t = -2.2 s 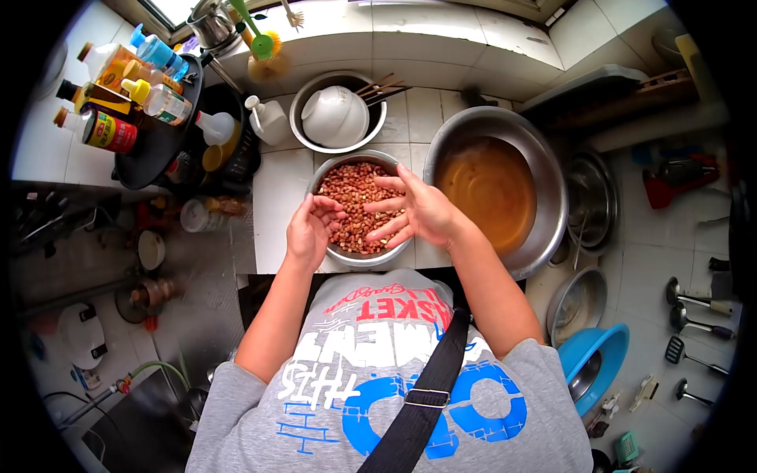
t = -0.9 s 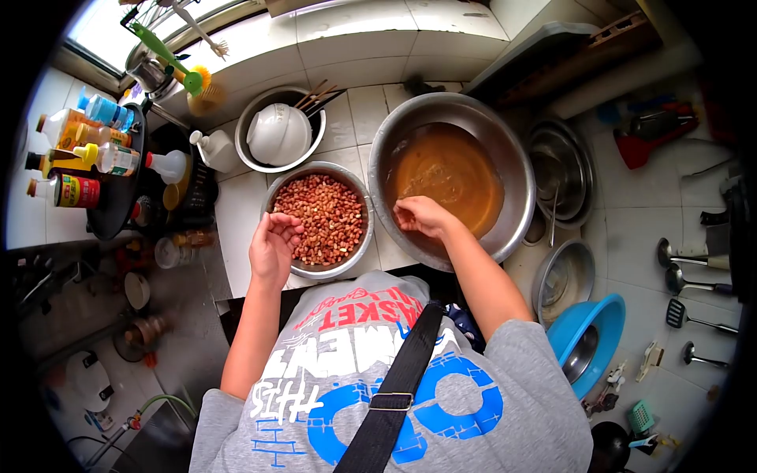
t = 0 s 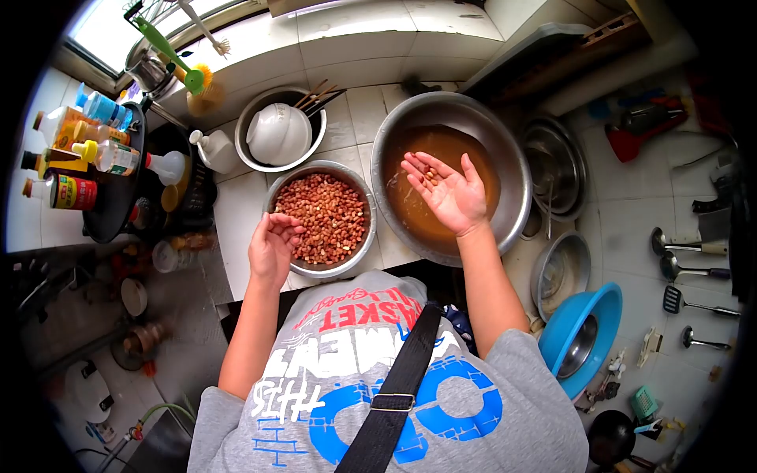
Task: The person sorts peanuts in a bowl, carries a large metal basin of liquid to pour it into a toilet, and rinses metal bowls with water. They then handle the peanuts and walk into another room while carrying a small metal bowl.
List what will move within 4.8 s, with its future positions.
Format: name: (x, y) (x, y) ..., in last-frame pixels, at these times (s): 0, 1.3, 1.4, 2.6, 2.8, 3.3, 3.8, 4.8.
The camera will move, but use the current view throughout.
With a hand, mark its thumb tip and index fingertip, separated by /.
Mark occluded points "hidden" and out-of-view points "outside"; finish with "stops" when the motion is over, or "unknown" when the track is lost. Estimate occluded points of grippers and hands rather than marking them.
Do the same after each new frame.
left hand: (265, 215)/(284, 219) (282, 198)/(284, 197) (288, 199)/(290, 199) (278, 252)/(293, 237) (289, 283)/(298, 260) (304, 297)/(314, 270) (388, 226)/(402, 215) (429, 191)/(428, 183)
right hand: (467, 153)/(422, 154) (368, 150)/(306, 165) (373, 147)/(306, 164) (324, 228)/(313, 214) (329, 231)/(324, 224) (351, 217)/(345, 204) (421, 183)/(424, 176) (481, 183)/(484, 174)

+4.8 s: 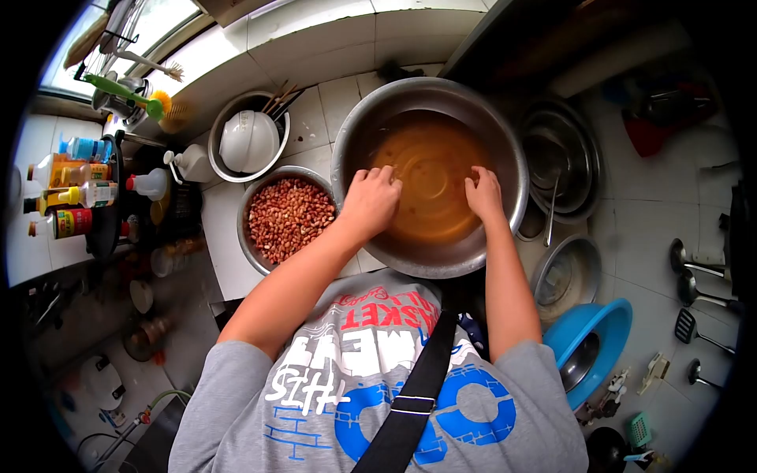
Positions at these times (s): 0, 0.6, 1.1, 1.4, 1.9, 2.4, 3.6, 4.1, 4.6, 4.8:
small handful of peanuts: hidden hidden hidden hidden (382, 204) (308, 216) hidden hidden hidden hidden
left hand: (394, 195)/(394, 186) (326, 211)/(328, 204) (317, 210)/(319, 203) (302, 219)/(303, 212) (274, 232)/(275, 227) (260, 242)/(260, 235) stops
right hand: (468, 179)/(474, 168) (439, 175)/(441, 158) (427, 241)/(424, 236) (404, 247)/(404, 249) (401, 176)/(365, 177) (352, 169)/(288, 186) (447, 201)/(452, 190) (389, 197)/(394, 184) (370, 208)/(366, 209) (389, 188)/(375, 200)

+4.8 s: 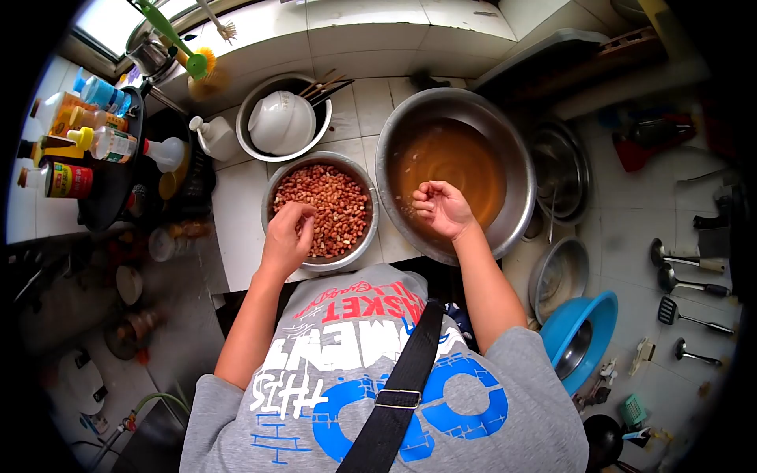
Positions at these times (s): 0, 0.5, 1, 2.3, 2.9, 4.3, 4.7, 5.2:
small handful of peanuts: (428, 206) (409, 187) hidden hidden hidden hidden hidden hidden
left hand: (311, 220)/(311, 213) (311, 219)/(312, 212) (304, 222)/(305, 215) (309, 227)/(309, 221) (306, 232)/(305, 226) (303, 225)/(302, 222) (303, 229)/(301, 224) (298, 231)/(298, 227)
right hand: (437, 180)/(428, 189) (445, 153)/(389, 162) (367, 168)/(333, 176) (417, 168)/(421, 154) (405, 215)/(406, 214) (424, 187)/(438, 208) (414, 164)/(364, 178) (374, 160)/(336, 165)

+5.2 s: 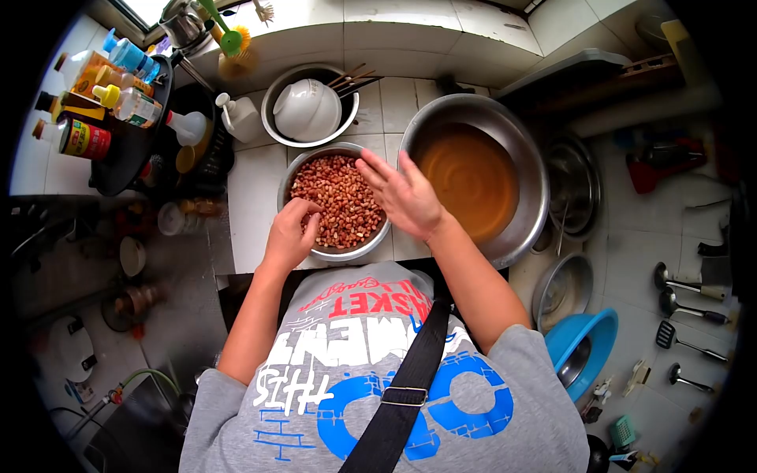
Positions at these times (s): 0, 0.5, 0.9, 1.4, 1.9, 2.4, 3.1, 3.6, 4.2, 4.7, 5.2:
left hand: (316, 217)/(316, 213) (327, 211)/(326, 206) (329, 216)/(327, 212) (329, 217)/(328, 212) (329, 213)/(329, 210) (306, 208)/(303, 204) (308, 216)/(306, 212) (316, 218)/(313, 214) stops
right hand: (402, 153)/(362, 156) (475, 154)/(472, 149) (468, 173)/(470, 167) (421, 201)/(421, 192) (415, 207)/(413, 202) (428, 223)/(427, 219) (506, 178)/(504, 172) (488, 185)/(494, 173) (446, 179)/(447, 171) (433, 211)/(429, 205) (485, 183)/(481, 186)

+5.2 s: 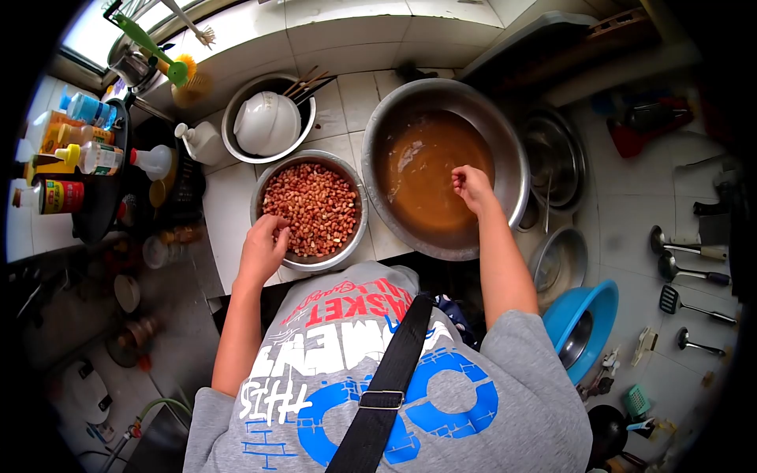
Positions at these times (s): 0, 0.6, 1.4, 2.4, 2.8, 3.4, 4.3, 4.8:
left hand: (285, 231)/(283, 227) (287, 236)/(285, 233) (289, 233)/(287, 230) (281, 239)/(278, 234) (287, 233)/(285, 229) (318, 202)/(315, 196) (277, 230)/(273, 230) (267, 237)/(263, 237)
right hand: (458, 168)/(454, 172) (395, 204)/(398, 202) (467, 140)/(437, 151) (351, 166)/(326, 189) (391, 181)/(379, 176) (416, 183)/(414, 183) (331, 143)/(327, 138) (331, 142)/(328, 137)

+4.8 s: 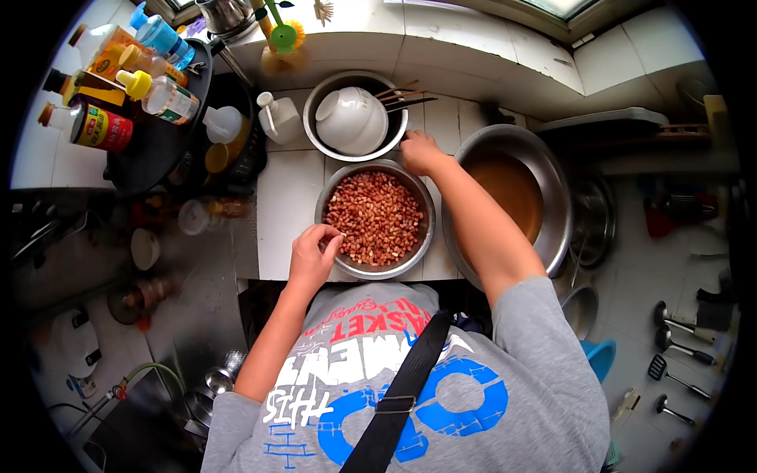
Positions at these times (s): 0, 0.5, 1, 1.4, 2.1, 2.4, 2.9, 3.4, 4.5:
left hand: (339, 238)/(334, 237) (405, 272)/(409, 267) (463, 331)/(464, 325) (466, 345)/(467, 341) (482, 320)/(482, 316) (513, 219)/(512, 215) (507, 199)/(504, 197) (515, 272)/(515, 269) (511, 283)/(518, 281)
right hand: (411, 158)/(407, 152) (417, 264)/(412, 264) (469, 325)/(470, 318) (501, 333)/(504, 329) (509, 325)/(513, 321) (510, 318)/(515, 314) (514, 321)/(519, 316) (523, 310)/(522, 306) (541, 317)/(536, 316)

